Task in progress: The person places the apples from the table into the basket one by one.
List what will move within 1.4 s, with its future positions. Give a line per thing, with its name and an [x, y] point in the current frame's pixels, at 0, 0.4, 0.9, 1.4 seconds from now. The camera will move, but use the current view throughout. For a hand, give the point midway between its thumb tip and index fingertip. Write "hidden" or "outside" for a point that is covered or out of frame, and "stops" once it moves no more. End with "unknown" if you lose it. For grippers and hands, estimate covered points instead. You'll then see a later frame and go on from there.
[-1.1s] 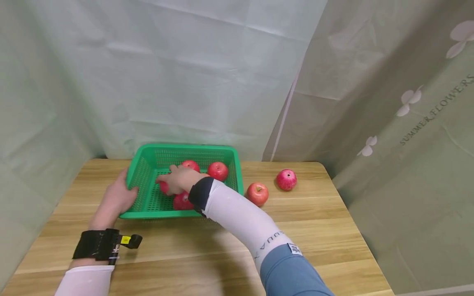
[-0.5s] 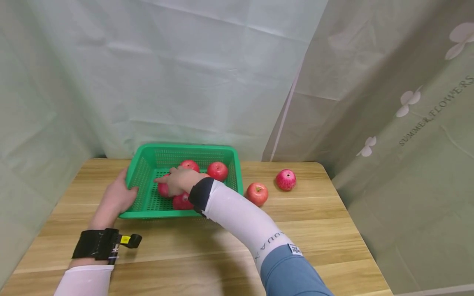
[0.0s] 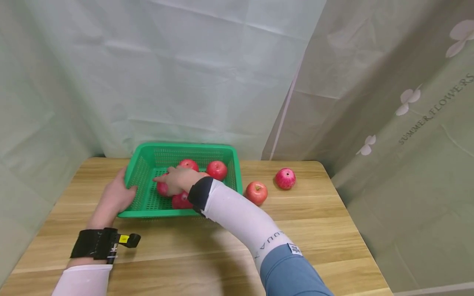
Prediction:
right hand: [149, 188] [149, 188] [158, 186] [171, 182]

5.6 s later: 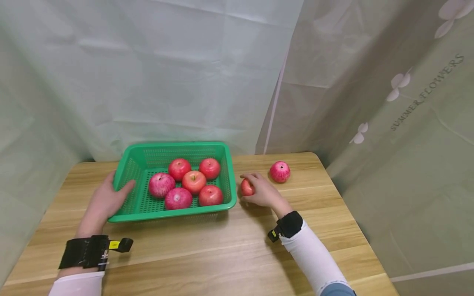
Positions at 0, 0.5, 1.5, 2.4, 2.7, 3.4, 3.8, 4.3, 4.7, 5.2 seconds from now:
orange-red apple: [250, 187] [251, 187] [253, 178] [243, 165] [230, 168] [198, 180] [178, 188] [161, 190] [151, 192] [140, 195]
right hand: [233, 188] [234, 188] [236, 178] [227, 164] [213, 164] [180, 180] [160, 188] [141, 193] [131, 192] [118, 197]

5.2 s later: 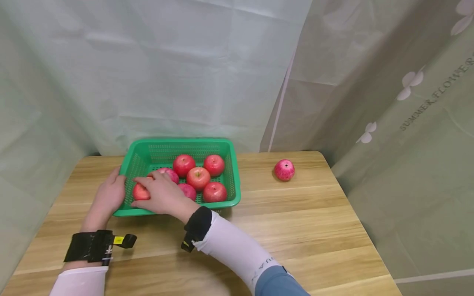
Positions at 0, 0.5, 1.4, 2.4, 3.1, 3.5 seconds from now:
right hand: [123, 193] [122, 195] [123, 201] [131, 188] [139, 186] [159, 176]

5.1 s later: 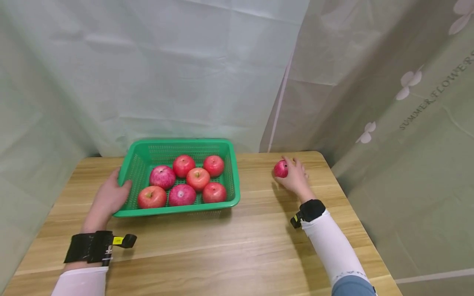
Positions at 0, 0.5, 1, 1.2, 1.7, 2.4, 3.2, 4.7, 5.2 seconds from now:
streaked crimson apple: [283, 169] [283, 168] [283, 168] [284, 168] [284, 169] [283, 164] [258, 147] [183, 149] [168, 152]
right hand: [271, 167] [271, 169] [272, 169] [272, 169] [273, 170] [272, 164] [244, 146] [168, 149] [154, 151]

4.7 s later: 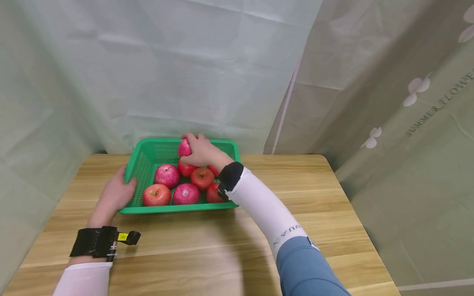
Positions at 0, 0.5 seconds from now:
streaked crimson apple: [188, 149] [173, 152]
right hand: [173, 148] [160, 150]

